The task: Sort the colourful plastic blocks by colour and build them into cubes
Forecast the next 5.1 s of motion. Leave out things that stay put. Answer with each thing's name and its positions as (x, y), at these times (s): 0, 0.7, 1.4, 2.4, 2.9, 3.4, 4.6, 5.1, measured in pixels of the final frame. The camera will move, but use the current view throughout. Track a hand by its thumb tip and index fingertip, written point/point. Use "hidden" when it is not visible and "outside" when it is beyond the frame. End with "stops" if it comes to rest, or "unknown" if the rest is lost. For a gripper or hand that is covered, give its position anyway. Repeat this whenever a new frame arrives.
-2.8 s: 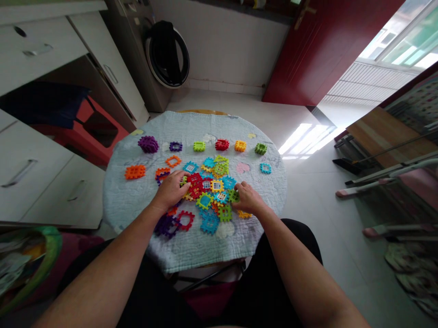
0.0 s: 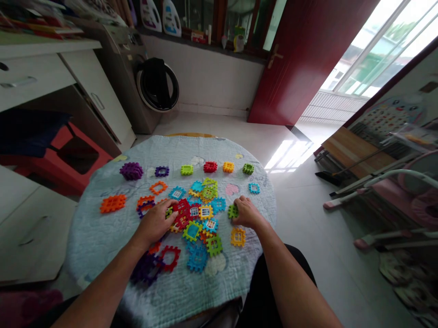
dark green square tile: (233, 211) (248, 165) stops
yellow square frame tile: (237, 237) (237, 237) (237, 237) (237, 237) (232, 211) (239, 208) stops
green window tile: (210, 192) (210, 192) (210, 192) (210, 192) (210, 192) (210, 192) (230, 190) (229, 190)
left hand: (177, 212)/(179, 205) (173, 210)/(175, 203) (173, 208)/(174, 202) (169, 209)/(170, 204) (164, 206)/(164, 200) (167, 207)/(168, 202) stops
right hand: (235, 219)/(235, 207) (250, 170)/(251, 162) (259, 162)/(261, 154) (239, 249)/(239, 230) (234, 216)/(232, 213) (250, 199)/(247, 191) (232, 189)/(231, 186) (239, 178)/(236, 176)

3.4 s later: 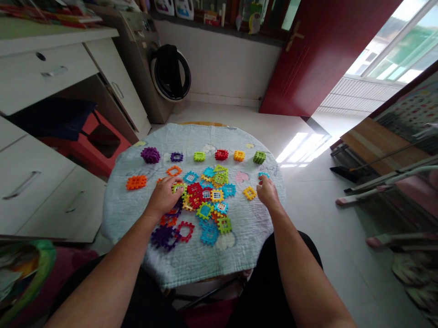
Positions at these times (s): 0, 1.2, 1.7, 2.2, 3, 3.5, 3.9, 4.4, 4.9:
green window tile: (221, 179) (241, 177) stops
lime green open tile: (221, 170) (221, 170) (221, 170) (218, 169) (222, 167) (240, 189) (238, 196) stops
left hand: (182, 187)/(183, 183) (179, 191)/(181, 186) (181, 190)/(183, 185) (182, 189)/(184, 185) (182, 189)/(185, 184) (184, 190)/(186, 184) (183, 190)/(186, 185) (166, 181)/(169, 177) (173, 183)/(175, 178)
right hand: (260, 187)/(257, 178) (242, 176)/(241, 174) (250, 166)/(247, 164) (218, 179)/(215, 174) (225, 176)/(220, 171) (247, 187)/(242, 186) (245, 192)/(240, 191) (240, 190)/(237, 189) (206, 220)/(192, 212)

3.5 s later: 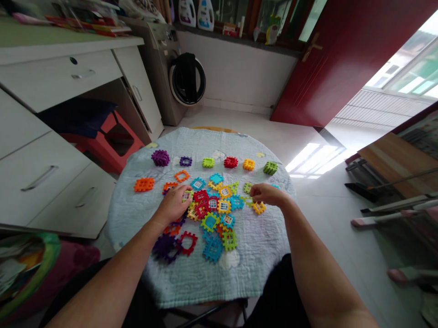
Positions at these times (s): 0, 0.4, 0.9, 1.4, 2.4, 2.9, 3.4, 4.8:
green square frame tile: (210, 221) (210, 221) (210, 221) (217, 226) (232, 237) (234, 238) (252, 227) (245, 229)
green window tile: (229, 241) (229, 241) (229, 241) (229, 241) (229, 241) (229, 241) (229, 241) (246, 234)
left hand: (191, 197)/(193, 192) (190, 197)/(193, 192) (174, 187)/(177, 182) (180, 189)/(182, 184) (184, 192)/(186, 185) (185, 192)/(187, 185) (186, 193)/(187, 186) (189, 195)/(191, 188)
right hand: (256, 200)/(251, 199) (254, 205)/(248, 203) (248, 202)/(245, 201) (211, 233)/(197, 223) (234, 251)/(226, 232) (234, 251)/(229, 234) (250, 236)/(247, 221) (246, 237)/(245, 226)

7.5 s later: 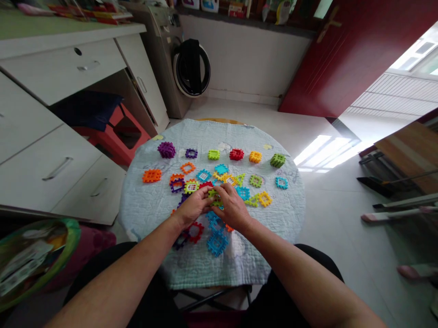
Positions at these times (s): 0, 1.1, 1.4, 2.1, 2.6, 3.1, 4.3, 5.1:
green window tile: (255, 181) (248, 180) (226, 195) (213, 195) (214, 193) (212, 194) (216, 175) (213, 152)
green square frame tile: (215, 196) (207, 190) (211, 191) hidden hidden hidden hidden hidden
left hand: (219, 200)/(219, 191) (208, 193)/(208, 186) (211, 193)/(211, 187) (214, 195)/(216, 187) (210, 191)/(213, 185) (209, 195)/(212, 184) (203, 187)/(200, 178) (184, 175)/(182, 169)
right hand: (212, 207)/(210, 191) (246, 186)/(248, 175) (226, 203)/(223, 190) (213, 205)/(215, 186) (213, 203)/(214, 186) (216, 203)/(210, 186) (215, 183)/(214, 171) (213, 159)/(215, 151)

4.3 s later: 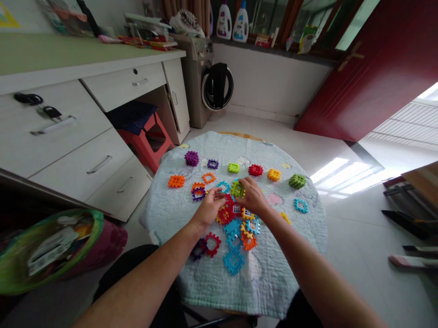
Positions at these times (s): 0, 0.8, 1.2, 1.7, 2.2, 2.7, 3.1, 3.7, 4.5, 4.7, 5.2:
green window tile: (238, 190) (233, 165) (234, 166) (234, 166) (234, 166) (232, 165) (231, 174) (232, 209) (223, 201) (211, 196) (191, 209)
green square frame tile: hidden hidden hidden hidden hidden hidden hidden (238, 206) (251, 199) (255, 199) (258, 204)
left hand: (227, 200)/(224, 190) (211, 186)/(208, 179) (207, 184)/(204, 177) (209, 186)/(206, 178) (209, 185)/(207, 179) (210, 186)/(209, 179) (212, 181)/(215, 184) (231, 205)/(235, 199) (225, 203)/(228, 194) (209, 195)/(212, 187) (186, 210)/(192, 207)
right hand: (236, 197)/(236, 185) (233, 172)/(235, 164) (243, 173)/(247, 158) (245, 258)/(238, 242) (242, 191)/(242, 184) (233, 172)/(233, 158) (230, 182)/(230, 166) (241, 212)/(238, 203) (261, 206)/(254, 195) (262, 208)/(256, 197) (259, 209)/(252, 202)

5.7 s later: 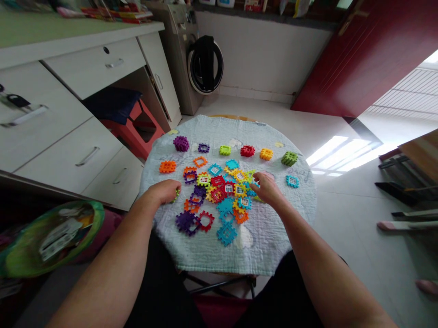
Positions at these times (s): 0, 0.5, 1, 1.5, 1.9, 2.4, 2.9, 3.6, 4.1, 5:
green window tile: (176, 193) (172, 196) (172, 196) (173, 194) (173, 193) (173, 187) (175, 189) (171, 188) (167, 187) (165, 187)
green square frame tile: (253, 179) (250, 179) (274, 174) (256, 183) (251, 188) (251, 188) (255, 186) (253, 186) stops
left hand: (171, 194)/(178, 196) (179, 180)/(184, 175) (213, 193)/(217, 186) (193, 181)/(199, 177) (171, 205)/(178, 187) (170, 193)/(176, 179) (171, 194)/(186, 178) (167, 193)/(179, 186) (173, 192)/(174, 173) (214, 193)/(217, 187)
right hand: (251, 185)/(252, 178) (245, 184)/(250, 175) (269, 178)/(271, 169) (252, 188)/(251, 177) (248, 192)/(246, 181) (248, 193)/(245, 182) (249, 191)/(249, 180) (247, 192)/(248, 180) stops

